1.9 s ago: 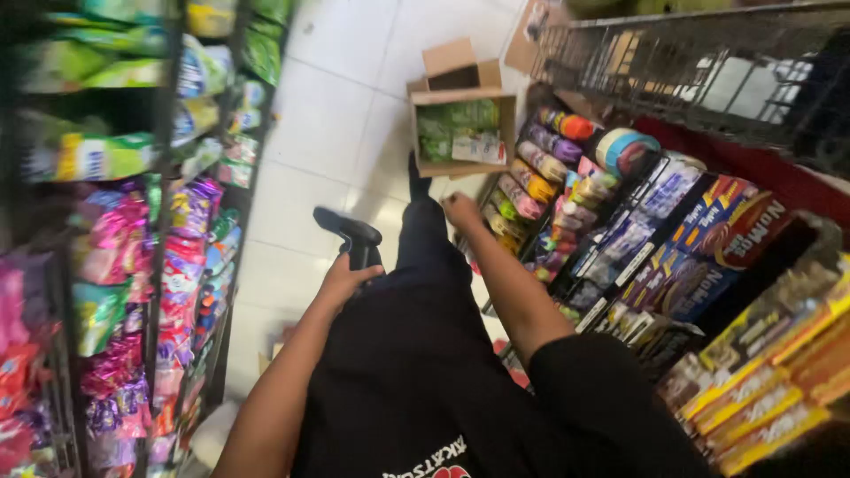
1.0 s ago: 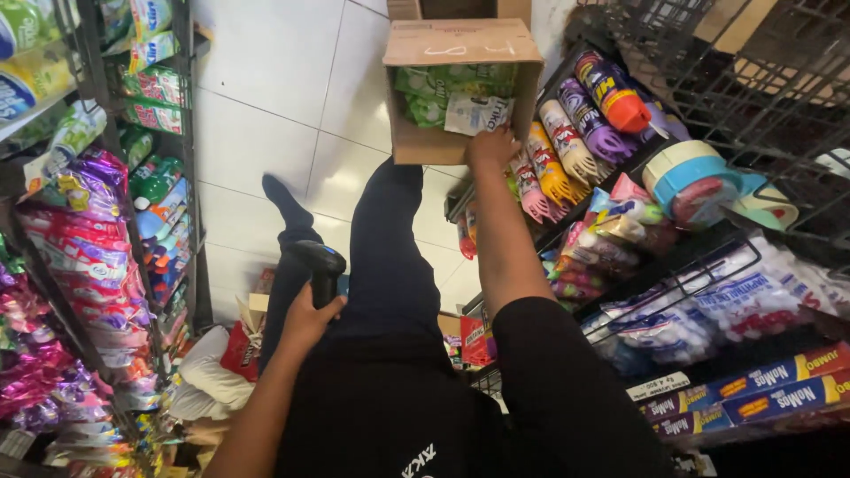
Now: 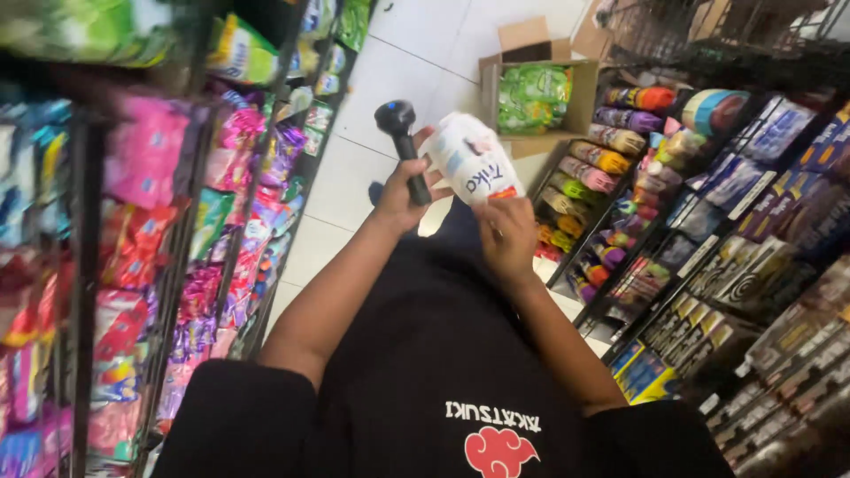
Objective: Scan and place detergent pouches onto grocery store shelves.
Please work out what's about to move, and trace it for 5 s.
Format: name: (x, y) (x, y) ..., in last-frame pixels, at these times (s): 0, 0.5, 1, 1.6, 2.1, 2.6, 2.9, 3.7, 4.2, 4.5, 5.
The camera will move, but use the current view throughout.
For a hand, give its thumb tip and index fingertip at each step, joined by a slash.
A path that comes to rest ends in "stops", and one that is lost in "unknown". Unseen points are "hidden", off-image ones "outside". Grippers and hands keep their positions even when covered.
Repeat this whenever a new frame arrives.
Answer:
black handheld barcode scanner: (404, 141) (392, 139) (450, 149) (458, 148) (507, 224) (486, 250) (476, 250) (487, 212) (456, 180) (478, 200) (482, 191)
white Trika pouch: (474, 162) (495, 174) (556, 175) (555, 198) (572, 226) (575, 246) (577, 251) (568, 246) (576, 219) (600, 172) (596, 157)
left hand: (421, 165)/(431, 130) (414, 178)/(428, 129) (484, 187)/(495, 138) (522, 196)/(503, 142) (550, 270)/(553, 210) (551, 274)/(560, 235) (543, 267)/(552, 239) (546, 255)/(543, 227) (523, 220)/(511, 205) (534, 236)/(515, 212) (549, 226)/(522, 211)
right hand: (480, 209)/(481, 206) (506, 249)/(523, 249) (595, 218)/(592, 202) (598, 264)/(597, 223) (578, 243)/(587, 207) (607, 255)/(635, 246) (604, 265)/(634, 256) (611, 241)/(605, 233) (631, 207)/(630, 199) (668, 148)/(670, 136) (674, 133)/(672, 125)

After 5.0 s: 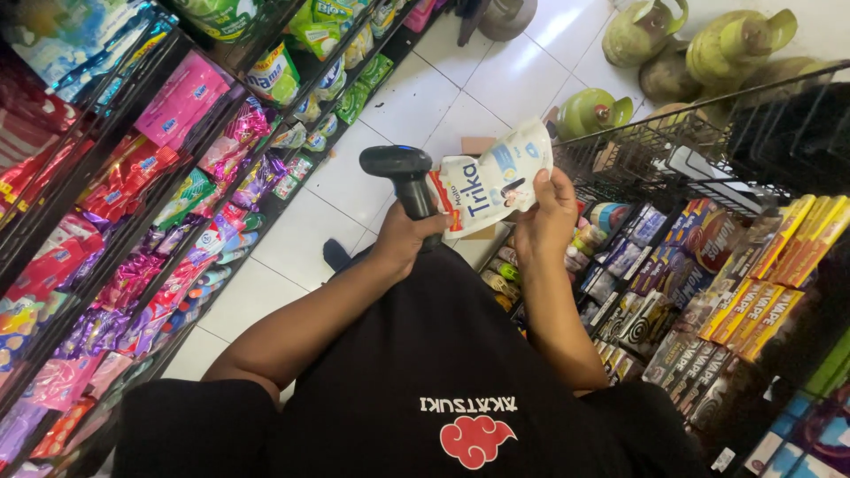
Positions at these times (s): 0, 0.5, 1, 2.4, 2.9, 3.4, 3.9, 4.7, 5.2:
black handheld barcode scanner: (406, 182) (395, 182) (397, 183) (409, 189) (447, 184) (504, 175) stops
white Trika pouch: (494, 182) (486, 185) (487, 190) (450, 206) (432, 167) (444, 192) (439, 195) (451, 205) (449, 205)
left hand: (451, 220)/(434, 207) (437, 213)/(427, 200) (442, 218)/(433, 208) (425, 238)/(449, 195) (436, 254)/(450, 213) (417, 223)/(415, 172) (418, 194)/(425, 167) (441, 214)/(450, 197) (446, 248)/(436, 167)
right hand: (544, 174)/(544, 169) (531, 182)/(531, 178) (532, 184)/(532, 179) (462, 249)/(458, 236) (436, 210)/(439, 206) (507, 192)/(495, 181) (467, 207)/(487, 189) (471, 197)/(486, 176) (472, 205)/(484, 186)

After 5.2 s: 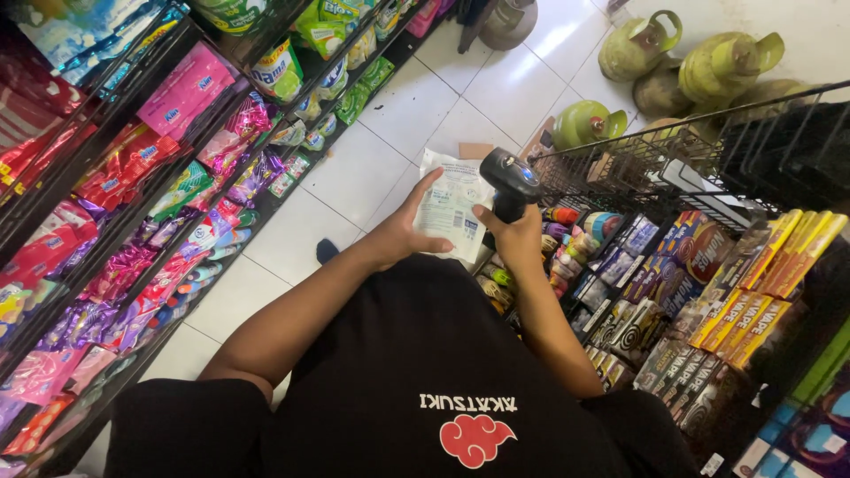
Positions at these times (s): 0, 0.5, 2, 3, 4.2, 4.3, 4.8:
black handheld barcode scanner: (510, 185) (488, 226) hidden (309, 121) (203, 175) (207, 175) (240, 167)
white Trika pouch: (453, 208) (424, 166) (443, 194) outside outside outside outside
left hand: (450, 251)/(441, 170) (420, 227)/(426, 158) (427, 247)/(447, 204) (296, 146)/(308, 141) (184, 204)/(165, 190) (188, 201)/(174, 180) (224, 190)/(238, 124)
right hand: (475, 209)/(488, 190) (499, 248)/(502, 222) (460, 226)/(456, 208) outside outside outside outside

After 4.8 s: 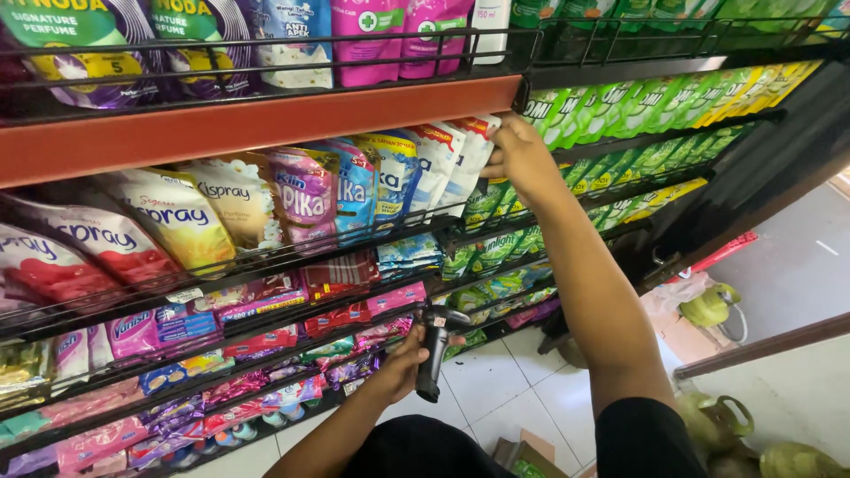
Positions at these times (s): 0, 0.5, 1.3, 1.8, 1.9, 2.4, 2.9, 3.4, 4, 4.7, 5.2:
black handheld barcode scanner: (436, 343) (430, 357) (492, 410) outside outside outside outside outside outside outside outside
white Trika pouch: (470, 162) (475, 166) (420, 168) hidden hidden hidden hidden hidden hidden hidden hidden
green Ekonomi pouch: hidden hidden hidden hidden hidden hidden hidden hidden (628, 462) (616, 454) (564, 458)
left hand: (427, 351)/(442, 320) (419, 359)/(445, 340) (468, 456)/(479, 402) (435, 460)/(440, 451) (429, 450)/(425, 444) (526, 457)/(520, 449) (592, 474)/(586, 471) (588, 472)/(582, 469) (610, 461)/(616, 455) (610, 449)/(612, 436) (553, 446)/(550, 438)
right hand: (494, 132)/(482, 122) (470, 158)/(493, 124) (473, 414)/(468, 405) outside outside outside outside outside outside (616, 476)/(631, 469) (583, 470)/(596, 470)

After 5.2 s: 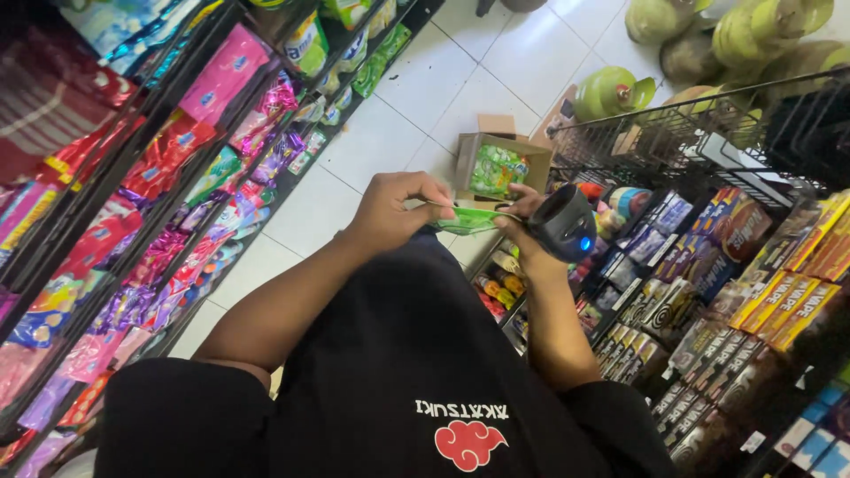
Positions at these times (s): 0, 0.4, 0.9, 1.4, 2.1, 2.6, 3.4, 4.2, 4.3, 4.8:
black handheld barcode scanner: (562, 223) (557, 197) (648, 128) (645, 132) (519, 260) (503, 224) (519, 202) (502, 169) (489, 168) (410, 178)
green Ekonomi pouch: (467, 220) (458, 224) (525, 174) (520, 146) (456, 188) (404, 156) (386, 154) (404, 181) (398, 198) (385, 220)
left hand: (449, 215)/(443, 207) (460, 239)/(465, 209) (502, 203)/(508, 188) (493, 210)/(477, 158) (440, 153)/(476, 160) (396, 146)/(400, 128) (391, 161)/(383, 132) (370, 180)/(408, 160) (371, 181)/(417, 159) (369, 196)/(410, 193)
right hand: (496, 220)/(512, 216) (486, 219)/(511, 199) (578, 146)/(620, 109) (594, 133)/(639, 113) (509, 250)/(504, 232) (526, 258)/(516, 222) (511, 229)/(513, 218) (501, 198)/(498, 181) (489, 196)/(489, 182) (433, 207)/(428, 188)

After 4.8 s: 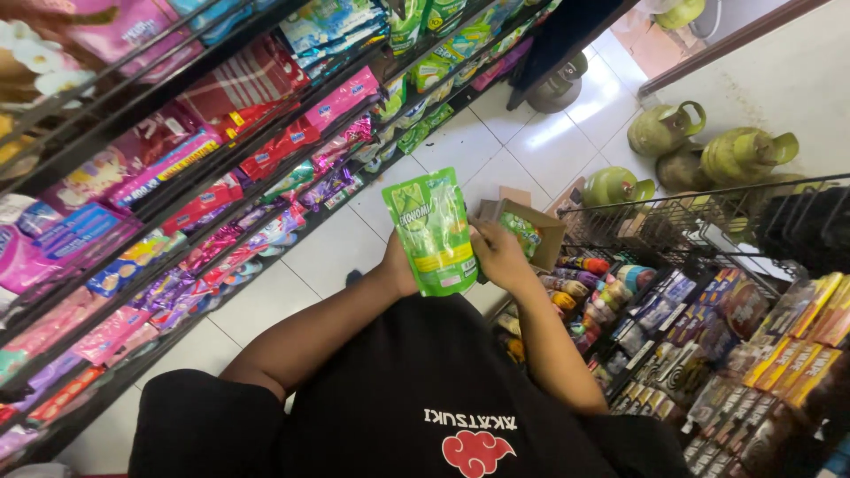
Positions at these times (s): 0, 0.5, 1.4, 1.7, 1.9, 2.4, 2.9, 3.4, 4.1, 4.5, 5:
black handheld barcode scanner: (458, 204) (393, 201) (488, 119) (524, 87) (548, 73) (557, 22) outside (599, 20) outside outside outside
green Ekonomi pouch: (432, 232) (424, 218) (541, 153) (579, 122) (604, 113) (644, 50) outside outside outside outside outside
left hand: (423, 210)/(457, 214) (412, 207)/(440, 205) (521, 150)/(517, 144) (558, 110)/(562, 111) (581, 102)/(575, 95) (591, 57)/(591, 46) (599, 34)/(598, 28) (559, 37)/(561, 24) outside outside outside
right hand: (471, 232)/(468, 217) (401, 270)/(438, 222) (563, 162)/(543, 152) (591, 136)/(572, 131) (599, 130)/(593, 115) (647, 54)/(645, 26) outside outside outside outside outside

